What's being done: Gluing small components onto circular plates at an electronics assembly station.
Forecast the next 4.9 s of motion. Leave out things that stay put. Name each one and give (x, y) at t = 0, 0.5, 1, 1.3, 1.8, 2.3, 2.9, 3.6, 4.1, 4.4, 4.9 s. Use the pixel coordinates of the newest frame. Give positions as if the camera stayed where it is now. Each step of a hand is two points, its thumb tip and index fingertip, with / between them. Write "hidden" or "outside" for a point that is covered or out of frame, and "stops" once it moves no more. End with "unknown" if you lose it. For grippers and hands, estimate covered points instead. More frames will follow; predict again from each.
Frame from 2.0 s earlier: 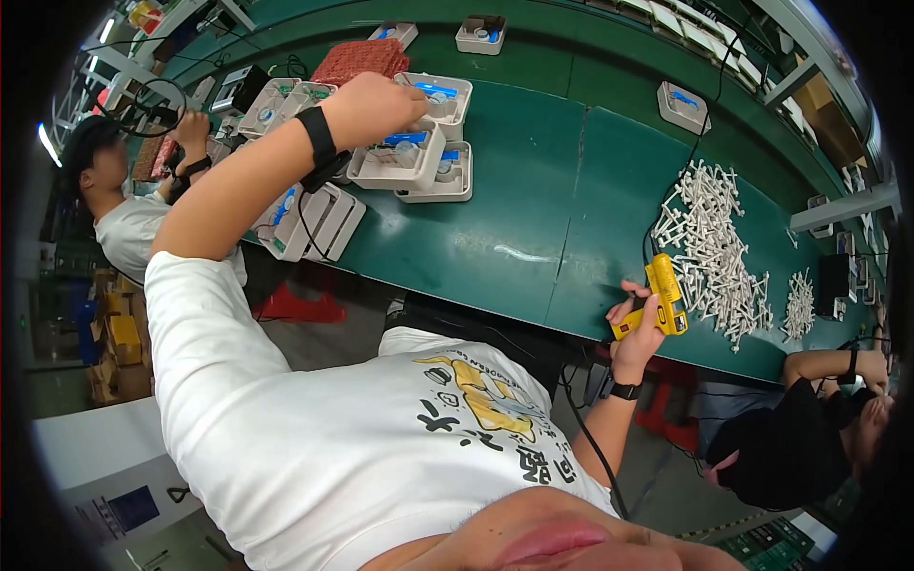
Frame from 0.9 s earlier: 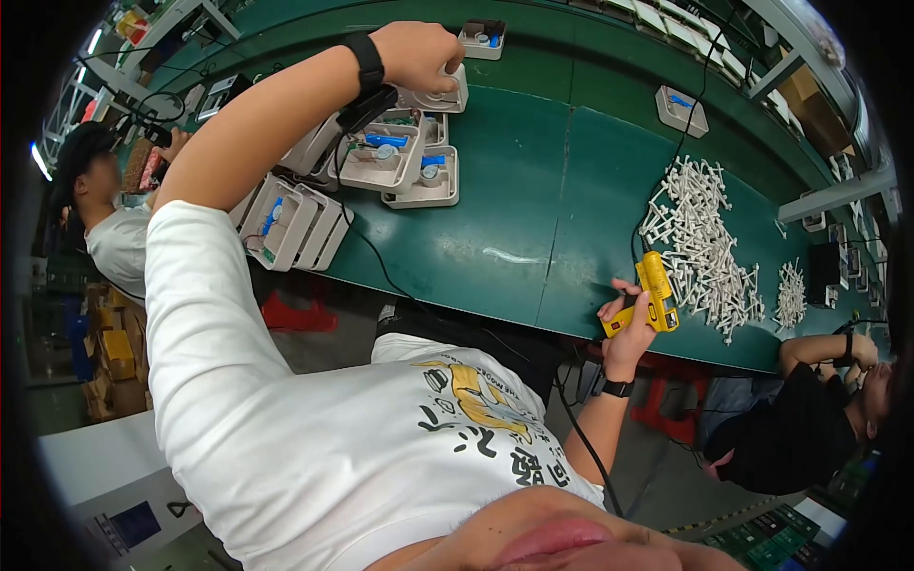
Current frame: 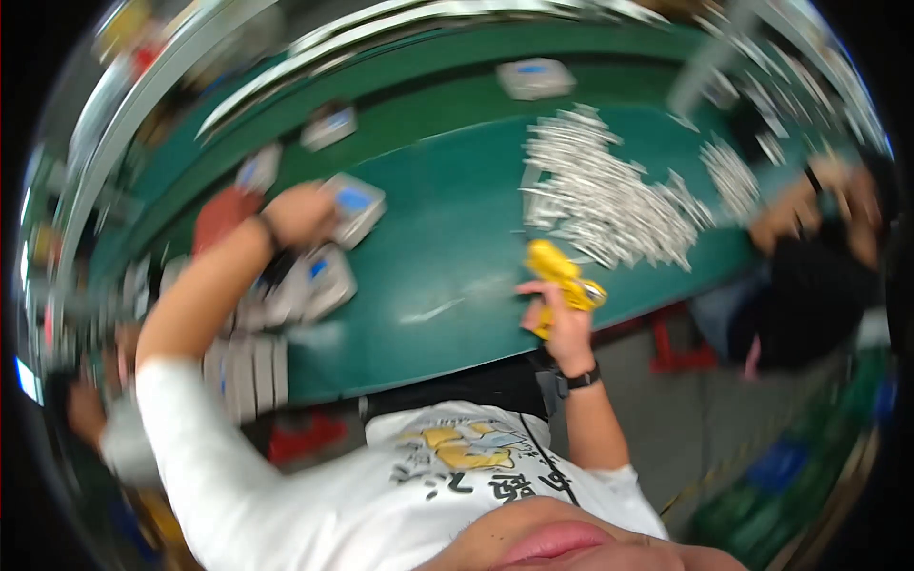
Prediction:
yellow hot glue gun: (561, 278) (530, 277) (531, 276) (534, 273) (551, 272) (581, 255) (571, 264) (555, 267) (572, 271) (554, 271) (554, 285)
beige plastic housing with electronics: (351, 208) (335, 223) stops
beige plastic housing with electronics: (330, 126) (307, 131) (316, 136) (331, 134) (363, 116) (451, 287) (429, 303) stops
left hand: (328, 231)/(323, 230) (310, 113)/(306, 106) (322, 136)/(316, 124) (335, 149)/(328, 137) (352, 136)/(349, 129) (417, 318)/(424, 308) (398, 560)/(398, 535) (338, 412)/(328, 430) (334, 428)/(341, 436) (366, 366)/(369, 377) (364, 376)/(365, 388)
right hand: (550, 285)/(524, 291) (526, 282)/(514, 263) (523, 287)/(510, 266) (525, 284)/(512, 263) (537, 282)/(514, 287) (576, 260)/(554, 249) (563, 267)/(544, 253) (550, 274)/(532, 263) (548, 278)/(530, 278) (530, 286)/(526, 276) (532, 292)/(532, 281)

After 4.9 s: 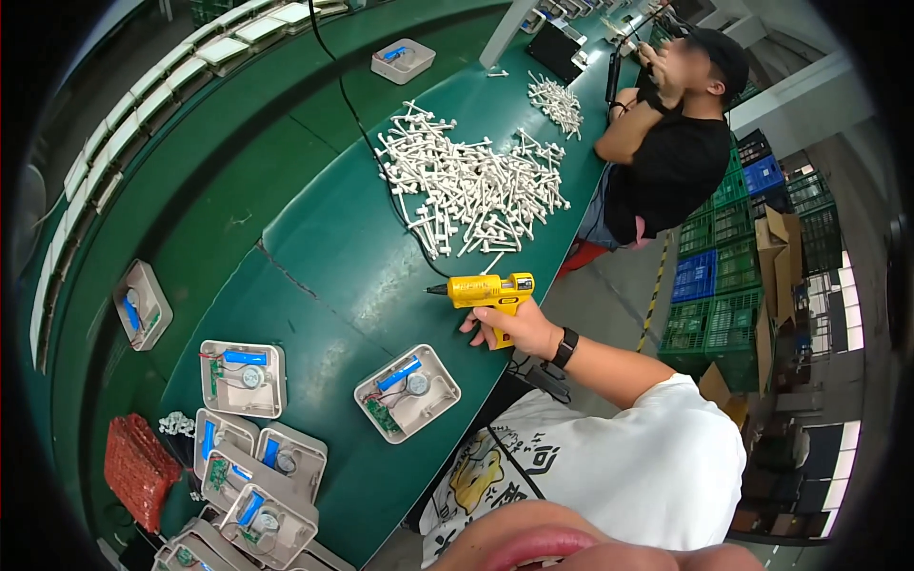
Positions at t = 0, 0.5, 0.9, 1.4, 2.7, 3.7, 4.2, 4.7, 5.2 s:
yellow hot glue gun: (490, 291) (476, 301) (487, 278) (494, 281) (460, 336) (466, 328) (471, 323) (473, 332) (438, 360)
left hand: (339, 473)/(348, 481) (385, 533)/(400, 548) (421, 425)/(407, 424) (386, 382)/(373, 381) (378, 393)/(362, 379) (385, 382)/(372, 374) (384, 378)/(378, 367) (381, 383)/(377, 367) (378, 409)/(376, 366)
right hand: (476, 311)/(464, 299) (467, 323)/(450, 314) (481, 300)/(466, 302) (489, 301)/(471, 304) (457, 359)/(453, 351) (463, 350)/(459, 340) (466, 350)/(464, 337) (470, 359)/(467, 345) (441, 384)/(438, 372)

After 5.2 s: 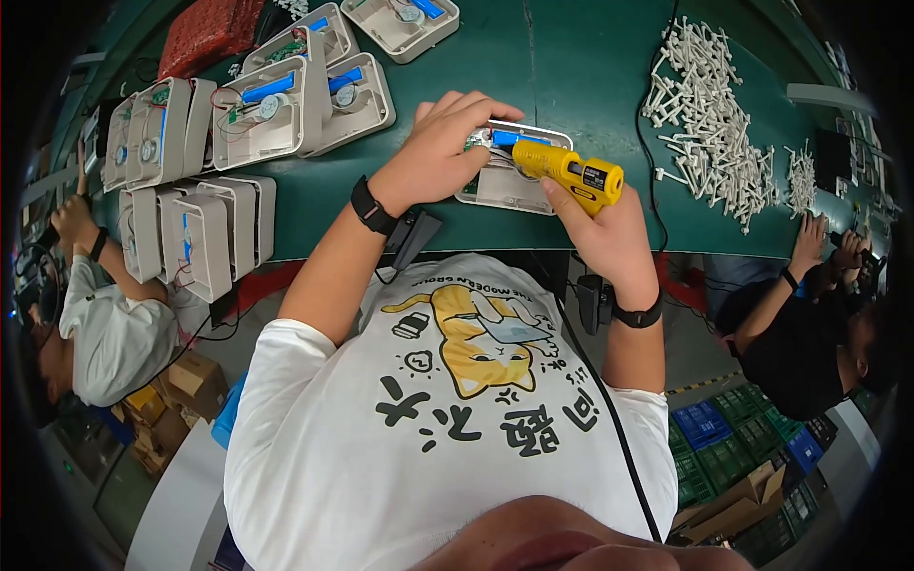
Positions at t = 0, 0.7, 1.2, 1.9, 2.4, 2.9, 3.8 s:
yellow hot glue gun: (568, 171) (660, 210) (640, 199) (640, 192) (670, 213) (672, 198) (567, 166)
beige plastic housing with electronics: (514, 167) (566, 117) outside stops
beige plastic housing with electronics: hidden outside outside outside (583, 79) (530, 179) (521, 172)
left hand: (473, 152)/(515, 121) (483, 94)/(503, 77) outside outside (534, 101)/(528, 83) (515, 156)/(515, 144) (488, 120)/(480, 106)
right hand: (548, 189)/(554, 183) (642, 210)/(628, 201) (621, 199)/(613, 182) (627, 197)/(622, 172) (659, 214)/(640, 203) (662, 202)/(642, 193) (549, 187)/(543, 182)

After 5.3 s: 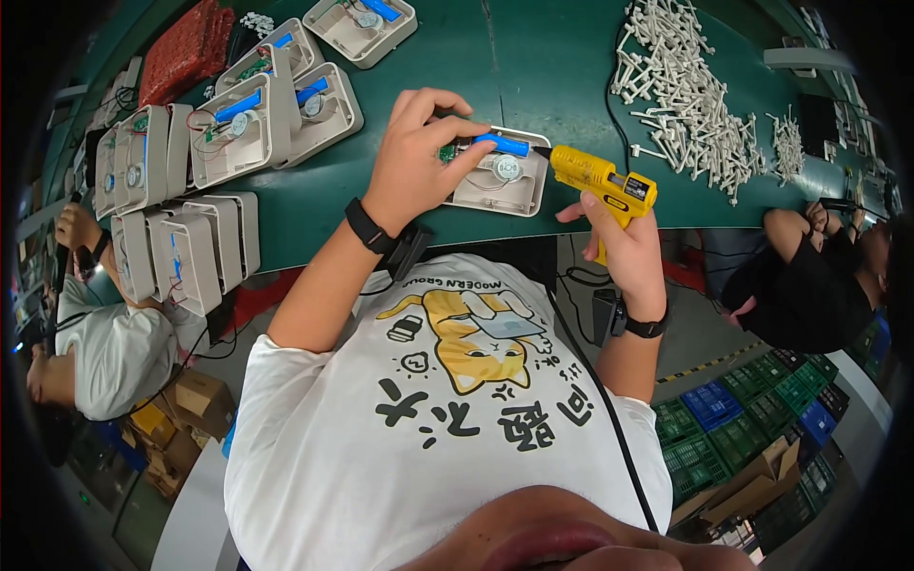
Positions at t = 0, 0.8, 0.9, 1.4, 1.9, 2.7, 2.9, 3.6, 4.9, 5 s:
yellow hot glue gun: (601, 180) (596, 185) (596, 187) (563, 171) (546, 180) (614, 166) (623, 171) (689, 126) (592, 196) (591, 196)
translucent glue stick: hidden hidden hidden hidden hidden hidden hidden (587, 164) (706, 269) (712, 276)
left hand: (484, 145)/(486, 125) (481, 138)/(497, 128) (480, 138)/(497, 129) (467, 130)/(497, 123) (475, 98)/(501, 91) unknown
right hand: (585, 189)/(577, 187) (578, 200)/(573, 199) (577, 203)/(572, 203) (548, 191)/(546, 179) (544, 198)/(535, 184) (604, 177)/(586, 169) (611, 182)/(594, 168) (632, 150)/(689, 127) (574, 212)/(571, 204) (573, 211)/(572, 203)

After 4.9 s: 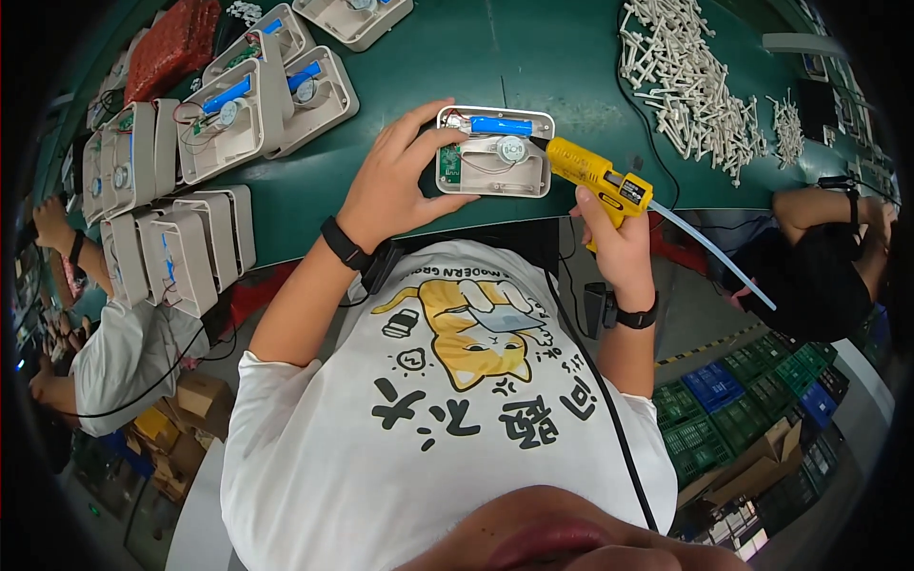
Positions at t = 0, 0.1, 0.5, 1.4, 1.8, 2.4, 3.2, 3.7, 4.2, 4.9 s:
yellow hot glue gun: (597, 177) (596, 177) (572, 172) (608, 166) (638, 161) (641, 160) (643, 160) (619, 181) (536, 149) (601, 168)
beige plastic housing with electronics: (353, 13) (353, 13) (353, 13) (353, 13) (353, 13) (370, 1) (510, 158) (503, 159) stops
beige plastic housing with electronics: (494, 151) (494, 151) (496, 153) (487, 139) outside hidden hidden hidden hidden hidden
translucent glue stick: (714, 250) (720, 257) (712, 244) (719, 241) (696, 240) (695, 237) (696, 238) (707, 248) (699, 203) (723, 250)
left hand: (467, 193)/(463, 135) (467, 194)/(463, 136) (467, 194)/(464, 140) (467, 178)/(450, 134) (502, 13)/outside (431, 54)/(411, 14) (487, 156)/(490, 120) (490, 127)/(483, 113) (467, 108)/(461, 88) (494, 128)/(498, 106)
right hand: (580, 193)/(576, 185) (579, 192)/(576, 184) (557, 187)/(557, 176) (587, 178)/(576, 165) (627, 167)/(607, 158) (631, 166)/(610, 158) (631, 166)/(609, 157) (608, 189)/(593, 180) (525, 173)/(528, 164) (583, 180)/(582, 174)

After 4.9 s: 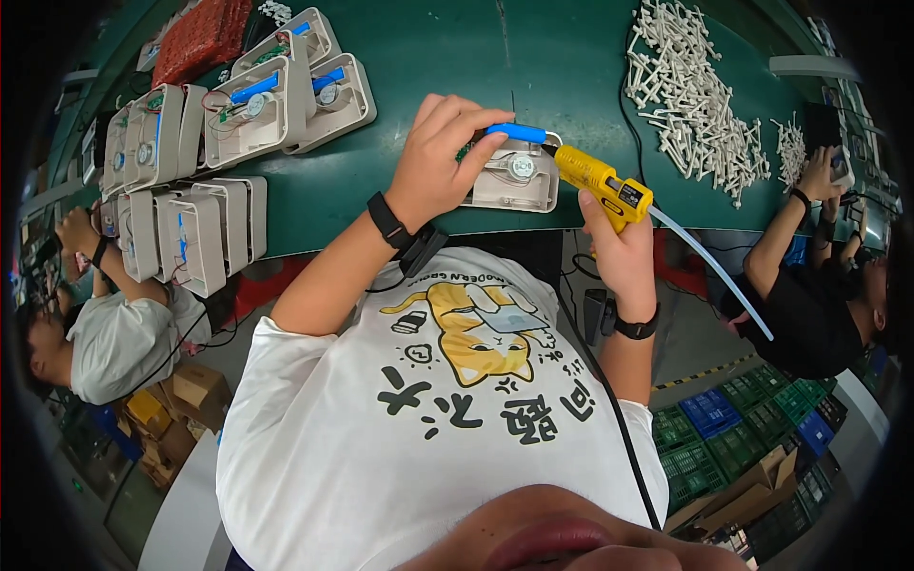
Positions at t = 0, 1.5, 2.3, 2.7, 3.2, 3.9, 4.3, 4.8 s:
yellow hot glue gun: (603, 183) (606, 201) (561, 182) (553, 169) (626, 182) (640, 186) (643, 183) (645, 178)
beige plastic housing with electronics: (510, 171) (510, 171) (506, 172) (525, 159) (514, 40) outside stops
translucent glue stick: (718, 266) (714, 263) (694, 236) (699, 253) (686, 263) stops
left hand: (502, 139)/(507, 119) (497, 140)/(512, 131) (476, 153)/(506, 129) (461, 155)/(494, 124) (426, 63)/(431, 32) (458, 46)/(468, 47) outside outside
right hand: (584, 193)/(585, 189) (593, 217)/(584, 214) (550, 201)/(543, 198) (539, 190)/(531, 173) (613, 192)/(601, 169) (620, 190)/(606, 172) (627, 189)/(610, 181) (631, 184)/(613, 174)

